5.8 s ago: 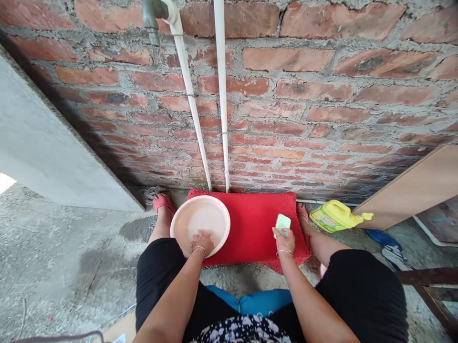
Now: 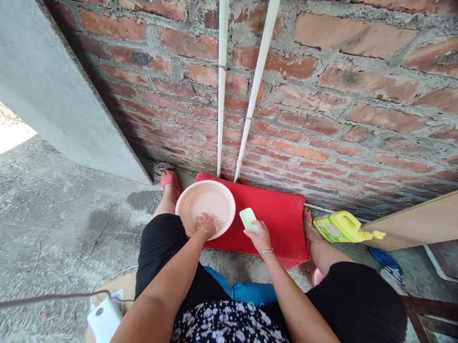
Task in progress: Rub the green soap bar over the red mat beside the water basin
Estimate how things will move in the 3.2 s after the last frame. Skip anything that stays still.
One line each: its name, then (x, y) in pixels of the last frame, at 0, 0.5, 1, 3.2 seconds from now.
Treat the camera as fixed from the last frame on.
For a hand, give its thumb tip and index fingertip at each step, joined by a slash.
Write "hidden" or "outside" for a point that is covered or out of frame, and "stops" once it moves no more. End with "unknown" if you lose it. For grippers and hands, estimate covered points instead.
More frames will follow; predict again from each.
green soap bar: (249, 220) (265, 220) (284, 223) (237, 210)
left hand: (213, 227)/(212, 217) (213, 227)/(212, 217) (215, 227)/(213, 217) (165, 171)/(165, 173)
right hand: (247, 230)/(251, 223) (260, 228)/(265, 225) (277, 224)/(282, 226) (210, 225)/(213, 228)

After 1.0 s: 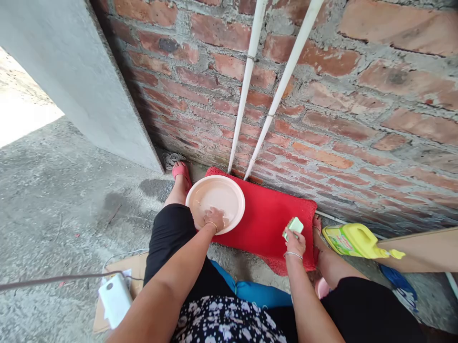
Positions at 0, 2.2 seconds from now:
green soap bar: (294, 228) (247, 209)
left hand: (222, 222)/(221, 212) (178, 161)/(178, 163)
right hand: (286, 227)/(291, 231) (218, 220)/(221, 223)

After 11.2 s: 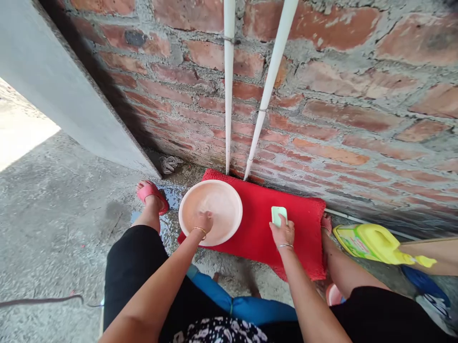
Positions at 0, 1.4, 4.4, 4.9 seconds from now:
green soap bar: (279, 216) (250, 200) (295, 228) (295, 227)
left hand: (211, 217)/(212, 215) (190, 215)/(178, 205) (197, 192)/(199, 194) (216, 179)/(218, 179)
right hand: (271, 222)/(279, 214) (247, 209)/(251, 200) (283, 228)/(297, 228) (283, 228)/(296, 227)

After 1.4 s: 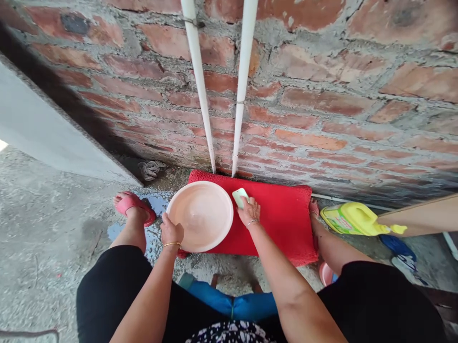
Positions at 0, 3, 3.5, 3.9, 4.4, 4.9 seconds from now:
green soap bar: (240, 197) (287, 218) (287, 217) (286, 217) (235, 196) (277, 204)
left hand: (179, 223)/(165, 214) (184, 197)/(187, 199) (203, 181)/(204, 181) unknown
right hand: (238, 207)/(241, 197) (276, 220)/(289, 217) (276, 220)/(288, 217) (276, 221)/(288, 217) (233, 207)/(233, 199) (273, 212)/(281, 204)

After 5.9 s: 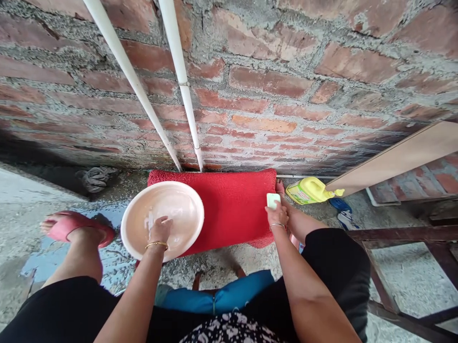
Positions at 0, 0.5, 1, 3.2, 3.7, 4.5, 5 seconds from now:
green soap bar: (273, 201) (236, 193) (212, 189) (264, 198) (235, 206) (268, 212) (256, 219)
left hand: (172, 221)/(168, 218) (181, 229)/(172, 218) stops
right hand: (266, 206)/(274, 201) (236, 204)/(239, 194) (211, 199)/(213, 189) (259, 203)/(265, 197) (232, 216)/(236, 206) (260, 218)/(269, 211) (250, 229)/(258, 225)

